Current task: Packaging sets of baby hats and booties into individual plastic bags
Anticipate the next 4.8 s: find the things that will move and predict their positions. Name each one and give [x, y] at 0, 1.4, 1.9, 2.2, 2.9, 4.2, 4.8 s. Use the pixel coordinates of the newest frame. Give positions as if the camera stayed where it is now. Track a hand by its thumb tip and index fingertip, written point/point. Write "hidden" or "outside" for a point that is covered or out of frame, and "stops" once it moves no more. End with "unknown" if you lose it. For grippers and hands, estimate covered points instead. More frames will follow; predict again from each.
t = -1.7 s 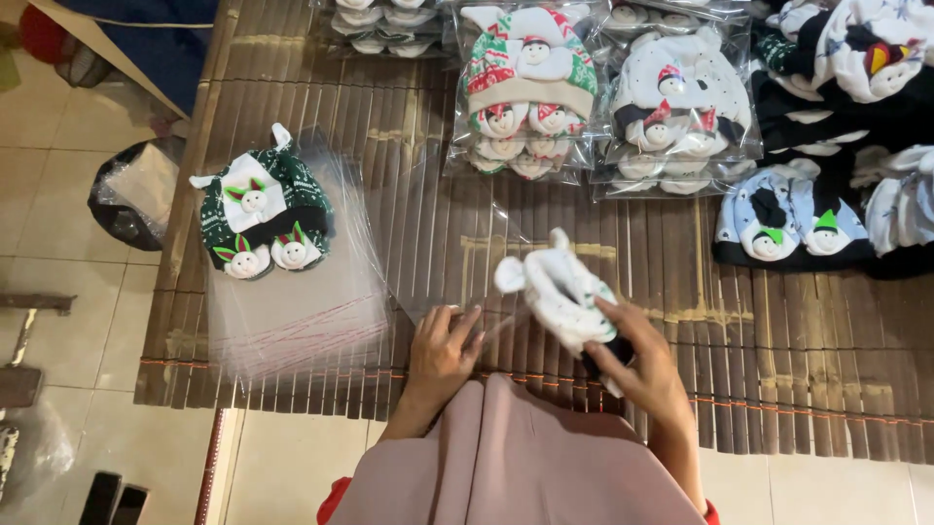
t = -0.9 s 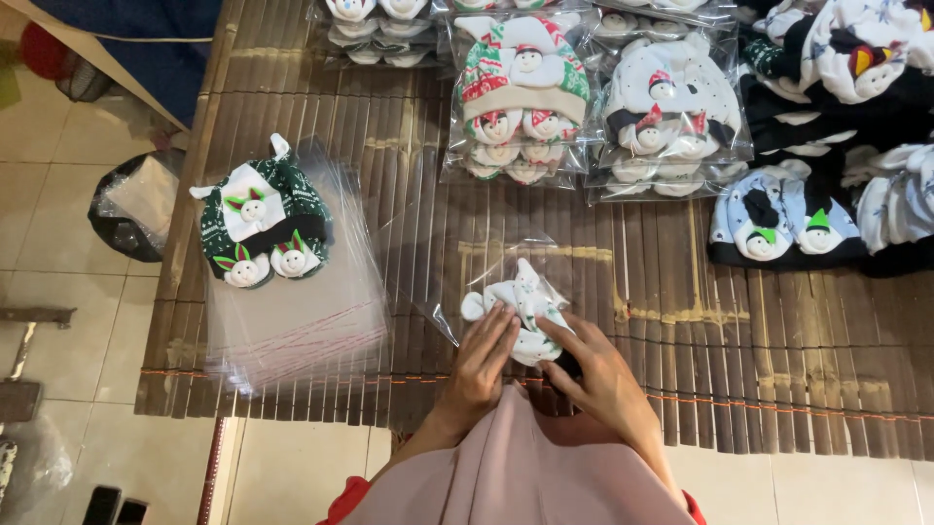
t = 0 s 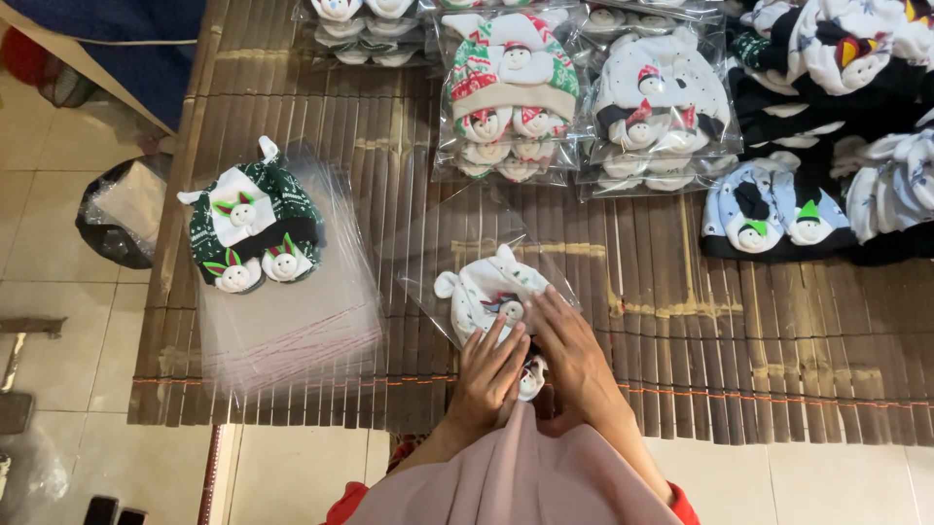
white baby hat and booties set: [499, 309] [506, 301] [501, 297] [502, 300] [501, 300] [473, 252] [468, 256]
left hand: [520, 364]/[528, 337] [498, 352]/[514, 336] [495, 351]/[509, 345] [492, 353]/[506, 337] [548, 433]/[551, 412] [555, 424]/[558, 415] [455, 336]/[407, 306]
right hand: [532, 380]/[525, 306] [557, 321]/[567, 297] [554, 312]/[563, 307] [588, 316]/[588, 309] [514, 370]/[502, 332] [509, 333]/[495, 296] [569, 280]/[580, 277]

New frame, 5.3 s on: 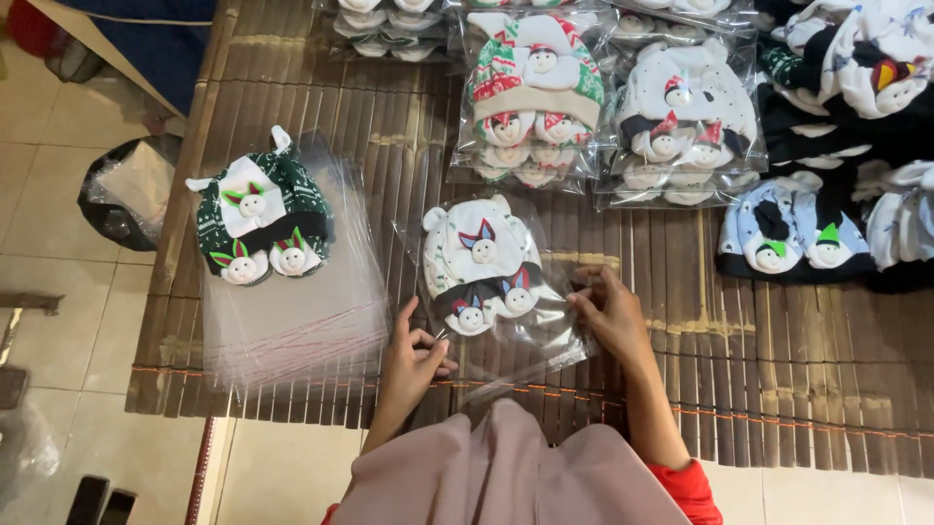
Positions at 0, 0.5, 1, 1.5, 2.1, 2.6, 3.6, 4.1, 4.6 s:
white baby hat and booties set: [482, 262] [485, 271] [486, 276] [488, 281] [493, 275] [480, 271] [342, 156] [374, 100] [374, 99]
clear plastic bag: [496, 289] [498, 296] [495, 299] [488, 284] [493, 278] [480, 274] [346, 159] [374, 104] [374, 103]
left hand: [442, 346]/[411, 301] [441, 347]/[401, 299] [440, 351]/[403, 299] [430, 347]/[423, 300] [430, 335]/[383, 299] [424, 331]/[386, 300] [346, 197]/[319, 179] [375, 132]/[347, 135] [373, 126]/[348, 120]
right hand: [568, 301]/[575, 275] [563, 312]/[571, 274] [562, 324]/[567, 275] [568, 325]/[566, 296] [559, 332]/[560, 326] [535, 315]/[540, 287] [514, 325]/[511, 299] stops

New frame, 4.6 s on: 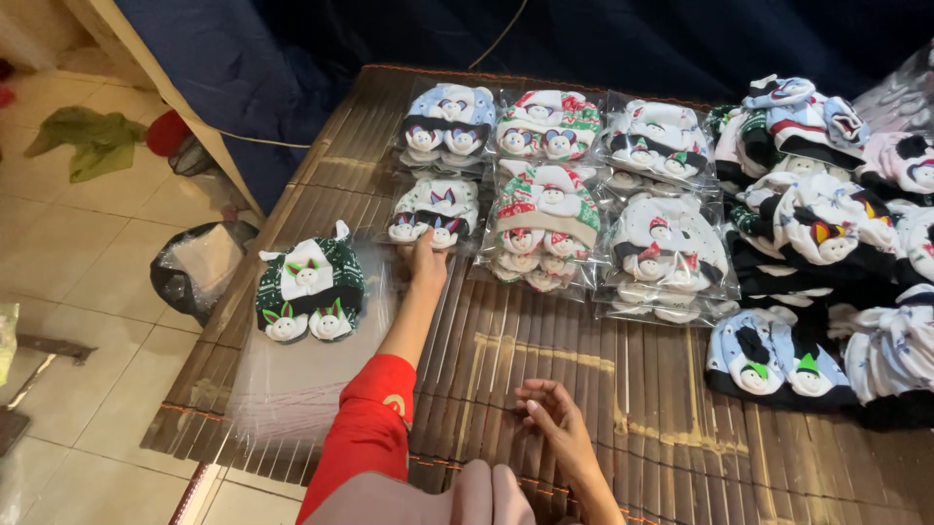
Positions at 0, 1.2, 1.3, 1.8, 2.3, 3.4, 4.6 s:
white baby hat and booties set: [435, 211] [458, 211] stops
clear plastic bag: [435, 214] [457, 213] stops
light blue baby hat: [778, 360] [778, 360] [778, 360] [804, 349] [667, 383] [558, 368] [551, 372]
light blue snowman bootie: [808, 362] [808, 362] [808, 362] [839, 356] [688, 394] [592, 355] [593, 369]
light blue snowman bootie: [753, 359] [753, 359] [753, 359] [776, 340] [647, 380] [528, 359] [528, 359]
left hand: [430, 231]/[411, 225] [488, 310]/[471, 279] [504, 322]/[494, 292] [533, 350]/[539, 332] [532, 358]/[541, 348] [565, 409]/[580, 386] [567, 372]/[562, 372]
right hand: [530, 406]/[527, 384] [680, 388]/[691, 373] [710, 376]/[743, 355] [765, 368]/[768, 357] [647, 418]/[645, 400] [622, 373]/[612, 366] [595, 396]/[588, 386]

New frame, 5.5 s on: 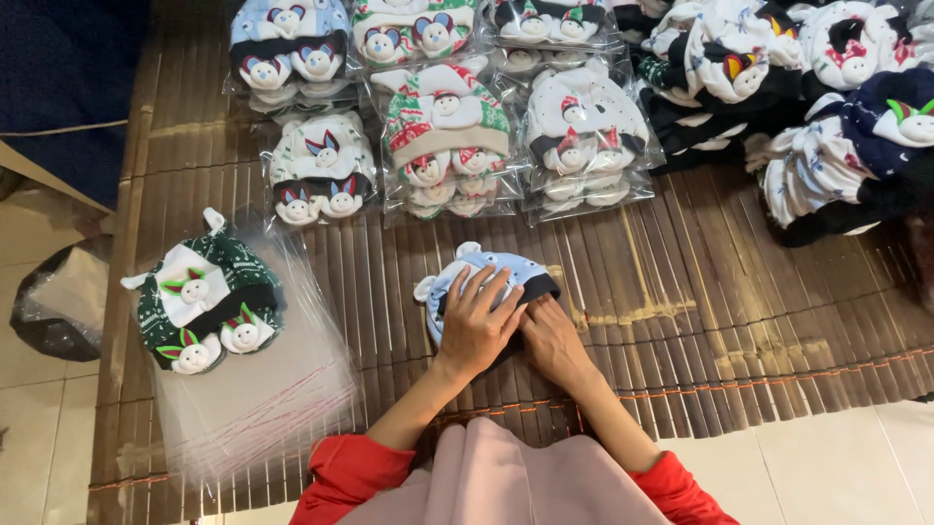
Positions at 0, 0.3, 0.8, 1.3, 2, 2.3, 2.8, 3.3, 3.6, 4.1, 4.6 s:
light blue snowman bootie: [450, 308] [450, 308] [450, 308] [450, 308] [450, 308] [450, 308] [450, 308] [450, 308] [458, 310] [506, 286] [485, 341]
left hand: [525, 298]/[520, 286] [532, 306]/[529, 293] [537, 314]/[534, 300] [539, 319]/[535, 305] [508, 319]/[522, 289] [507, 314]/[525, 295] [514, 327]/[526, 296] [506, 342]/[499, 278] [491, 362]/[458, 329] [479, 353]/[490, 342] [469, 328]/[463, 333]
right hand: [521, 327]/[513, 312] [519, 345]/[519, 316] [519, 337]/[519, 314] [518, 329]/[517, 314] [539, 318]/[532, 317] [551, 311]/[544, 313] [556, 318]/[551, 322] [558, 321]/[535, 304] [480, 351]/[461, 326] [533, 301]/[539, 287] [478, 365]/[481, 363]

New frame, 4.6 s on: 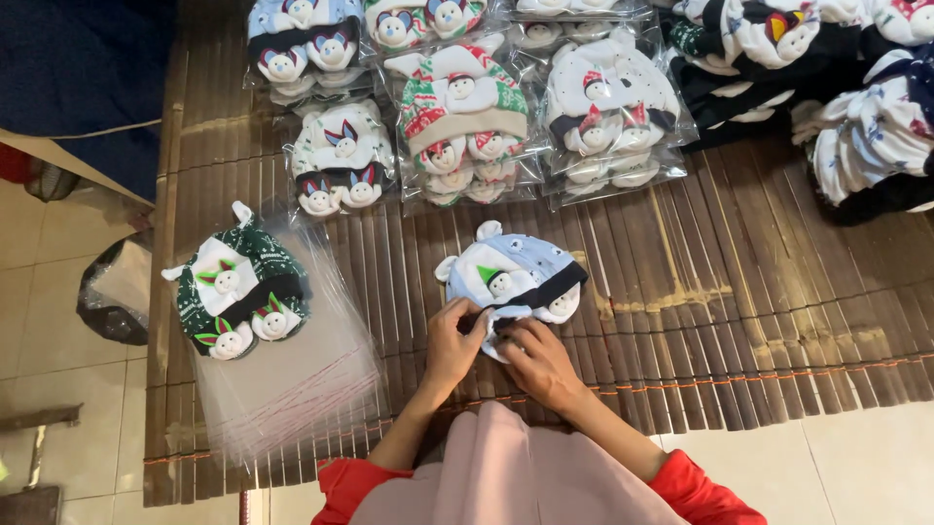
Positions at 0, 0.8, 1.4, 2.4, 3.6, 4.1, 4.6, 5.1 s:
light blue snowman bootie: [562, 303] [562, 303] [562, 303] [562, 303] [559, 314] [554, 310] [553, 314] [544, 315]
light blue snowman bootie: [504, 327] [501, 338] [499, 346] [506, 352] hidden [513, 355] stops
left hand: [489, 314]/[483, 319] [504, 327]/[502, 322] [493, 327]/[497, 319] [499, 343]/[498, 339] [543, 310]/[551, 296] [521, 306]/[542, 283] [529, 320]/[544, 297] [533, 314]/[534, 302]
right hand: [497, 351]/[500, 350] [502, 373]/[497, 356] [511, 360]/[498, 344] [520, 342]/[513, 348] [559, 311]/[563, 295] [553, 313]/[567, 305] [562, 318]/[565, 317] [543, 306]/[542, 300]

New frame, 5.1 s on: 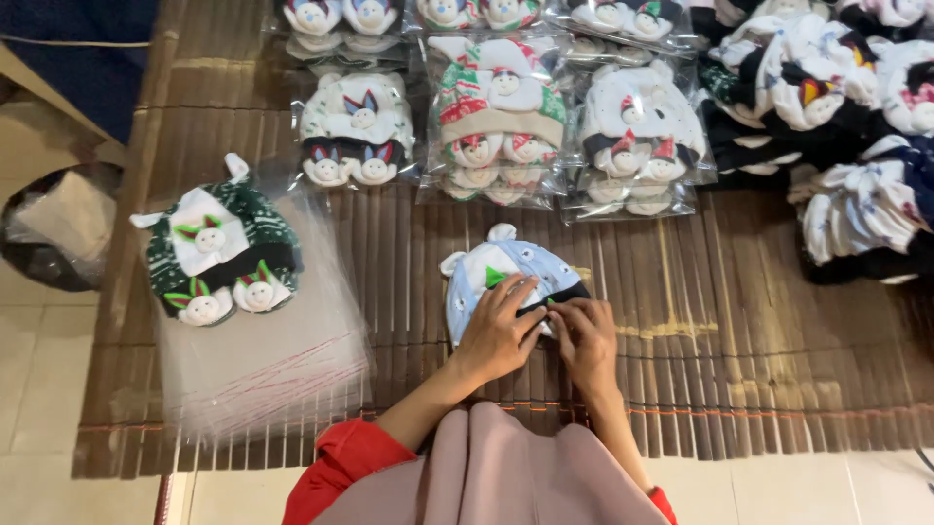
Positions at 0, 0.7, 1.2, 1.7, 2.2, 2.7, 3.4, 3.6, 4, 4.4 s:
light blue baby hat: [514, 287] [534, 281] [544, 291] [544, 291] [544, 291] [544, 291] [544, 291] [544, 291] [539, 293] [555, 293]
light blue snowman bootie: [552, 324] [577, 319] [588, 330] [588, 330] [588, 330] [588, 330] [588, 330] [588, 330] [580, 338] [597, 333]
light blue snowman bootie: [520, 361] [520, 361] [520, 361] [520, 361] [520, 361] [520, 361] [520, 361] [520, 361] [532, 357] [537, 350]
clear plastic bag: hidden hidden [261, 327] [264, 320] [272, 324] [281, 321] [336, 314] [405, 321] [413, 327] [423, 323]
left hand: [542, 321]/[544, 309] [537, 321]/[545, 312] [336, 279]/[303, 266] [295, 302]/[290, 306] [298, 299]/[299, 306] [283, 324]/[258, 289] [327, 353]/[264, 303] [332, 351]/[268, 308] [380, 324]/[359, 292] [455, 331]/[437, 282]
right hand: [550, 314]/[550, 307] [603, 303]/[620, 297] [493, 330]/[484, 323] [428, 368]/[423, 362] [315, 339]/[302, 307] [325, 314]/[308, 295] [423, 296]/[405, 291] [473, 314]/[455, 308] [574, 286]/[587, 262] [580, 301]/[602, 279]

